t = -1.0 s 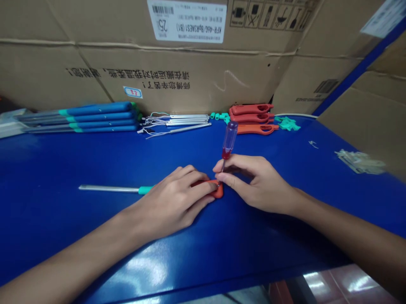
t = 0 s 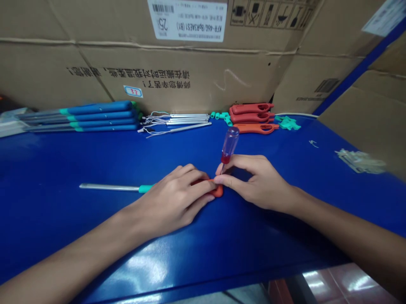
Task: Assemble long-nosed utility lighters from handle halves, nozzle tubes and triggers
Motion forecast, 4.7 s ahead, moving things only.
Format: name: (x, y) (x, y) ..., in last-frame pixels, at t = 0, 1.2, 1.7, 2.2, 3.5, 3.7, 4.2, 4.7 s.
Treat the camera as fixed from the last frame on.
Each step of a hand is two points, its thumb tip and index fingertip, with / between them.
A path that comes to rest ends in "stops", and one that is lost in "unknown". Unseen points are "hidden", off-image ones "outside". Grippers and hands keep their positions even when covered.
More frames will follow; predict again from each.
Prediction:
left hand: (215, 196)/(220, 191) (216, 196)/(221, 189) (213, 195)/(220, 190) (213, 194)/(217, 189) (209, 196)/(222, 188) (208, 197)/(222, 186) (207, 198)/(225, 185) (206, 197)/(226, 183)
right hand: (215, 178)/(220, 179) (214, 180)/(223, 181) (218, 178)/(216, 183) (214, 181)/(220, 182) (215, 177)/(216, 184) (215, 177)/(218, 183) (221, 169)/(222, 164) (228, 160)/(231, 153)

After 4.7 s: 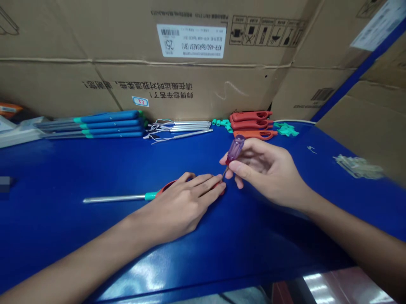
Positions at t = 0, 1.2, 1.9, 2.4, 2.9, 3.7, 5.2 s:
right hand: (228, 165)/(231, 159) (234, 168)/(230, 132) (234, 172)/(233, 141) (233, 170)/(238, 136) (235, 170)/(235, 136) (232, 173)/(235, 137) (234, 170)/(233, 135)

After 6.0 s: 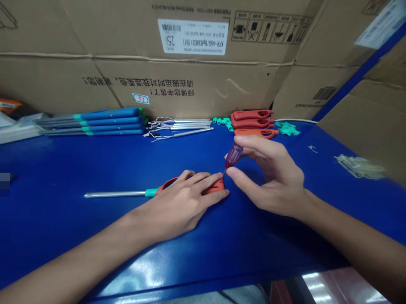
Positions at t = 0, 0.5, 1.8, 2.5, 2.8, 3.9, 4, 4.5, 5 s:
orange long-nosed utility lighter: (154, 193) (154, 193) (153, 191) (156, 187) (159, 188) (182, 187) (182, 187) (187, 190) (187, 191)
purple-handled screwdriver: (230, 160) (230, 159) (230, 156) (236, 159) (242, 149) (277, 154) (278, 154) (281, 156) (283, 154)
left hand: (209, 200)/(229, 192) (209, 200)/(229, 191) (199, 197)/(228, 192) (213, 192)/(217, 184) (217, 193)/(216, 193) (241, 190)/(242, 186) (242, 190)/(242, 186) (247, 192)/(247, 190) (248, 193)/(249, 190)
right hand: (234, 172)/(237, 140) (233, 169)/(235, 136) (233, 168)/(234, 133) (235, 172)/(236, 139) (238, 158)/(239, 127) (274, 162)/(277, 139) (271, 162)/(278, 138) (280, 162)/(277, 140) (278, 158)/(278, 136)

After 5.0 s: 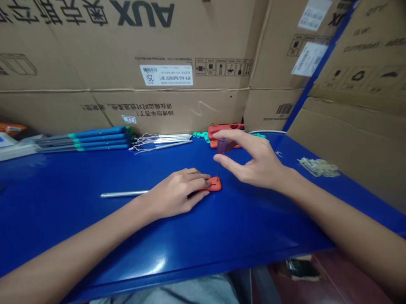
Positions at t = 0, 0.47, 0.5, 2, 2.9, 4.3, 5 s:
orange long-nosed utility lighter: (152, 192) (152, 191) (152, 191) (151, 191) (152, 191) (151, 191) (187, 186)
purple-handled screwdriver: (221, 152) (221, 151) (221, 151) (219, 155) (219, 154) (219, 153) (234, 140)
left hand: (209, 192)/(213, 191) (209, 192)/(215, 189) (209, 192)/(215, 189) (209, 192)/(213, 189) (209, 192)/(210, 191) (209, 192)/(208, 191) (202, 195)/(201, 181)
right hand: (220, 156)/(213, 138) (222, 153)/(215, 136) (222, 153)/(215, 137) (222, 154)/(213, 140) (220, 158)/(212, 142) (218, 158)/(213, 142) (228, 143)/(238, 135)

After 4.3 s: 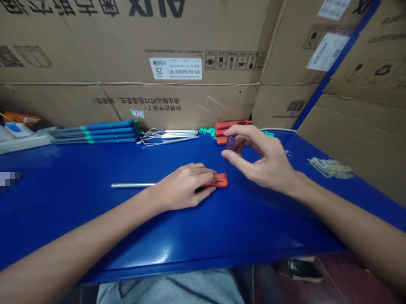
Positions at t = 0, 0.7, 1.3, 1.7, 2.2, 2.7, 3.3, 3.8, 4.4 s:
orange long-nosed utility lighter: (159, 184) (193, 181) (197, 172) (198, 154) (190, 132) (193, 129) (196, 132) (197, 135) (196, 135)
purple-handled screwdriver: (229, 149) (245, 135) (225, 169) (213, 174) hidden hidden hidden hidden hidden
left hand: (215, 187)/(215, 187) (209, 190)/(208, 176) (197, 177)/(198, 175) (201, 163)/(198, 158) (212, 154)/(216, 164) (212, 156)/(214, 165) (217, 159)/(225, 170) stops
right hand: (227, 153)/(223, 137) (238, 139)/(249, 131) (225, 183)/(212, 166) (211, 166)/(208, 168) (214, 159)/(214, 156) (216, 151)/(204, 148) (213, 182)/(200, 149) (205, 184)/(202, 157) (204, 183)/(201, 157)

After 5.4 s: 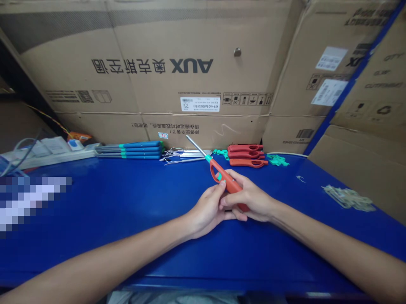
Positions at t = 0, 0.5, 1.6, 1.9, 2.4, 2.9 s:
orange long-nosed utility lighter: (214, 163) (214, 163) (225, 188) (226, 197) (228, 200) (218, 162)
right hand: (221, 205)/(217, 181) (222, 204)/(220, 182) (234, 209)/(226, 193) (237, 209)/(227, 199) (237, 208)/(226, 198) (225, 187)/(222, 175)

